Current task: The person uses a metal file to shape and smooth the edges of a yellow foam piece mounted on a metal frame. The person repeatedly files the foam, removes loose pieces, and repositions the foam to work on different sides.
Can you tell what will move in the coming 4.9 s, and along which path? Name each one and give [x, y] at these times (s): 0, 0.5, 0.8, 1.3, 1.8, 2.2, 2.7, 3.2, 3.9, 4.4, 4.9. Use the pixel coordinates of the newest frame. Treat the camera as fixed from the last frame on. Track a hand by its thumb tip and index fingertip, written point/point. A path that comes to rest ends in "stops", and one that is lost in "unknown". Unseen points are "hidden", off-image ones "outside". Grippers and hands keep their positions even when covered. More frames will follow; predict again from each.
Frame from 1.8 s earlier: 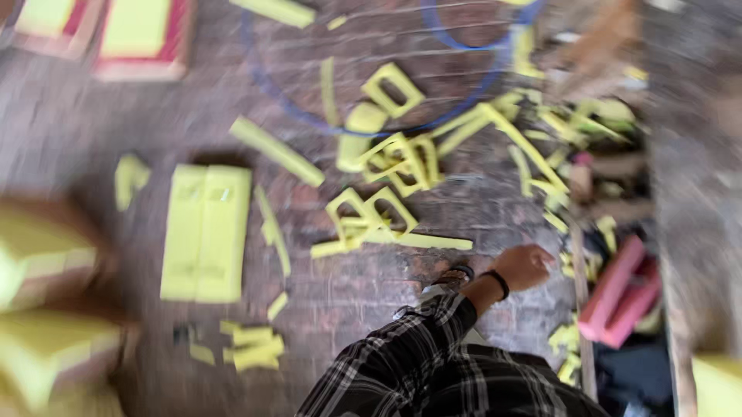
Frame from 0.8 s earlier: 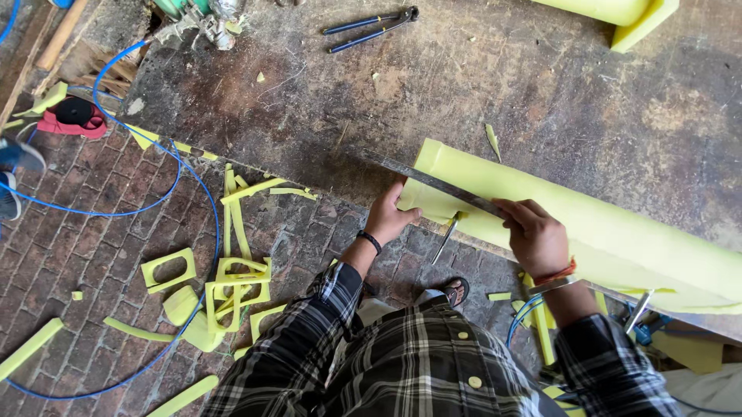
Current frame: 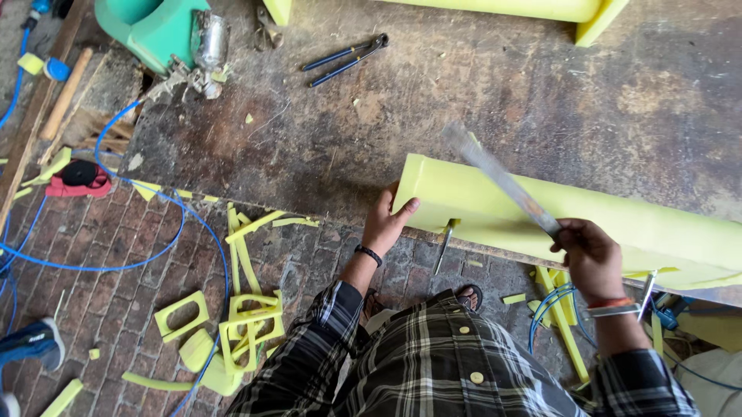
long flat metal file blade: [504, 180] [524, 187] [516, 208] [549, 166] outside outside [732, 336] [729, 343] [741, 350] outside outside
long rounded yellow foam piece: [580, 226] [572, 259] [567, 270] [573, 256] [538, 247] [520, 283] [520, 293] [514, 297] [521, 295] stops
left hand: [417, 201]/[402, 180] [424, 219]/[391, 190] [422, 229]/[396, 204] [475, 273]/[470, 204] [487, 271]/[493, 198] [563, 341]/[610, 273] [554, 350]/[608, 295] [551, 358]/[603, 303] stops
right hand: [564, 231]/[558, 222] [552, 264]/[546, 257] [545, 285]/[537, 279] [549, 258]/[551, 243] [677, 327]/[685, 310] outside outside outside outside outside outside

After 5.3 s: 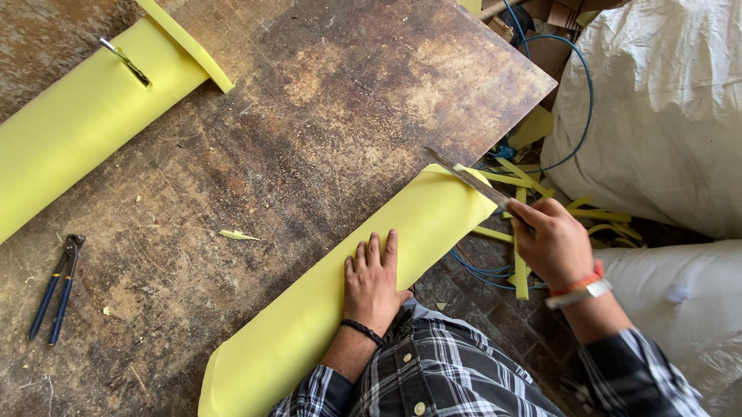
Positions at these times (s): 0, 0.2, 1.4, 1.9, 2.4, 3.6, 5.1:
long flat metal file blade: [470, 178] [468, 178] [477, 185] [472, 182] [482, 193] [553, 160] [441, 159]
long rounded yellow foam piece: [345, 290] [345, 291] [355, 293] [356, 293] [356, 291] [341, 285] [331, 283]
left hand: [410, 297]/[389, 229] [409, 296]/[388, 230] [412, 310]/[390, 237] [411, 311]/[390, 240] [410, 311]/[389, 239] [396, 285]/[368, 215] [381, 278]/[342, 229]
right hand: [515, 220]/[509, 203] [516, 220]/[511, 204] [527, 219]/[517, 208] [520, 215]/[512, 203] [524, 220]/[515, 208] [541, 222]/[533, 216] [492, 202]/[483, 193]

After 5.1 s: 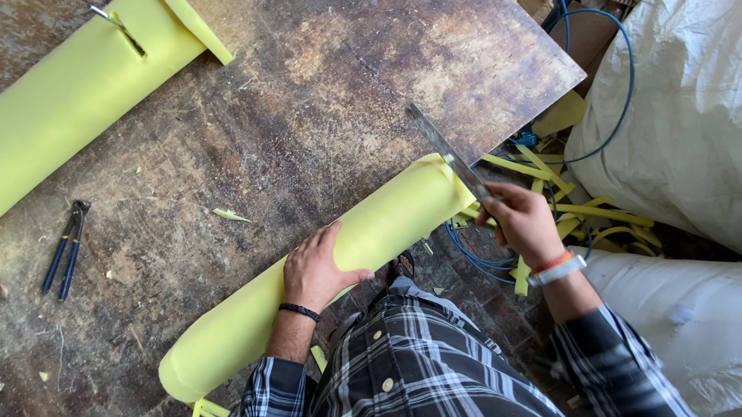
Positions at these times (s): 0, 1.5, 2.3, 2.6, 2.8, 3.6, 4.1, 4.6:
long flat metal file blade: [448, 155] [476, 211] [506, 145] [429, 62] [413, 63] [188, 306] outside outside
long rounded yellow foam piece: [319, 276] [321, 279] [316, 272] [292, 246] [291, 244] outside outside outside
left hand: [371, 276]/[335, 220] [376, 274]/[340, 217] [374, 251]/[342, 204] [321, 207]/[299, 189] [328, 274]/[280, 213] outside outside outside
right hand: [497, 208]/[490, 196] [523, 256]/[510, 240] [493, 220]/[490, 218] [440, 135]/[446, 145] [423, 133]/[425, 142] [269, 309]/[266, 308] outside outside

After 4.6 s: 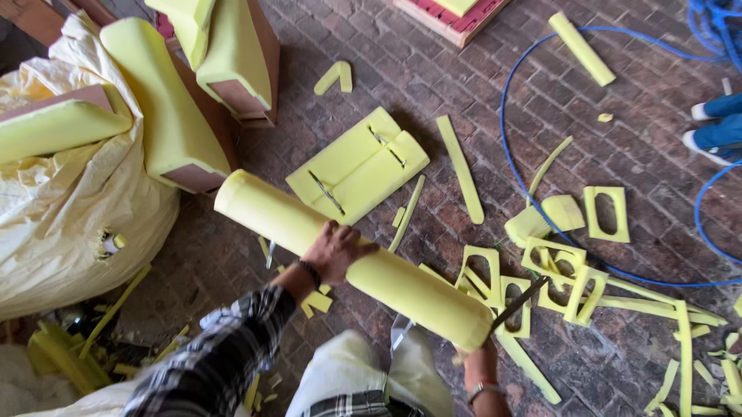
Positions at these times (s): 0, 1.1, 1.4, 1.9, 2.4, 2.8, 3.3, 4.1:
long flat metal file blade: [517, 303] [425, 214] [424, 213] [428, 202] [519, 280] outside outside outside
long rounded yellow foam piece: [354, 261] [348, 161] [354, 160] [363, 160] [363, 160] hidden hidden hidden
left hand: [350, 269]/[380, 245] [357, 172]/[373, 161] [361, 186]/[373, 173] [413, 198]/[416, 190] [515, 267]/[507, 272] outside outside outside
right hand: [465, 331]/[468, 323] [406, 224]/[403, 227] [407, 230]/[403, 232] [414, 228]/[418, 228] [485, 329]/[499, 326] outside outside outside

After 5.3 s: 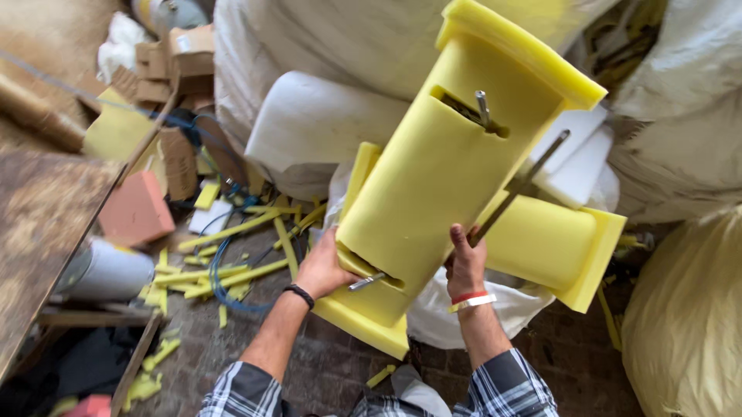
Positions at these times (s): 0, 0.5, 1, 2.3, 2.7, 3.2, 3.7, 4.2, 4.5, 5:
long flat metal file blade: [519, 188] [187, 237] [15, 317] outside outside outside outside outside outside outside
short yellow foam piece with metal rods: [446, 185] [158, 273] outside outside outside outside outside outside stops
left hand: [361, 279]/[339, 229] outside/[45, 388] outside outside outside outside outside outside outside outside
right hand: [452, 223]/[457, 218] [154, 315]/[175, 302] outside/[9, 391] outside outside outside outside outside outside outside

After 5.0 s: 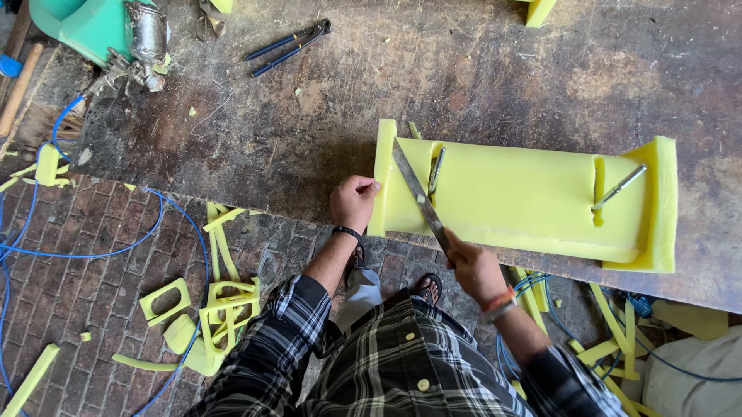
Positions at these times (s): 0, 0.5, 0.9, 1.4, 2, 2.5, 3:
long flat metal file blade: [420, 193] [407, 186] [408, 213] [393, 223] [385, 246] [487, 202] [698, 195]
yellow foam offcut strip: hidden hidden hidden [371, 175] [364, 170] [249, 202] hidden
left hand: [375, 184]/[371, 184] [373, 180]/[369, 180] [370, 178]/[366, 175] [368, 186]/[362, 187] [359, 183]/[356, 184] [269, 218]/[259, 216] [379, 211]/[373, 199]
right hand: [445, 238]/[439, 217] [444, 238]/[437, 218] [436, 260]/[429, 234] [414, 268]/[409, 243] [403, 277]/[399, 252] [514, 289]/[512, 275] [691, 240]/[695, 231]

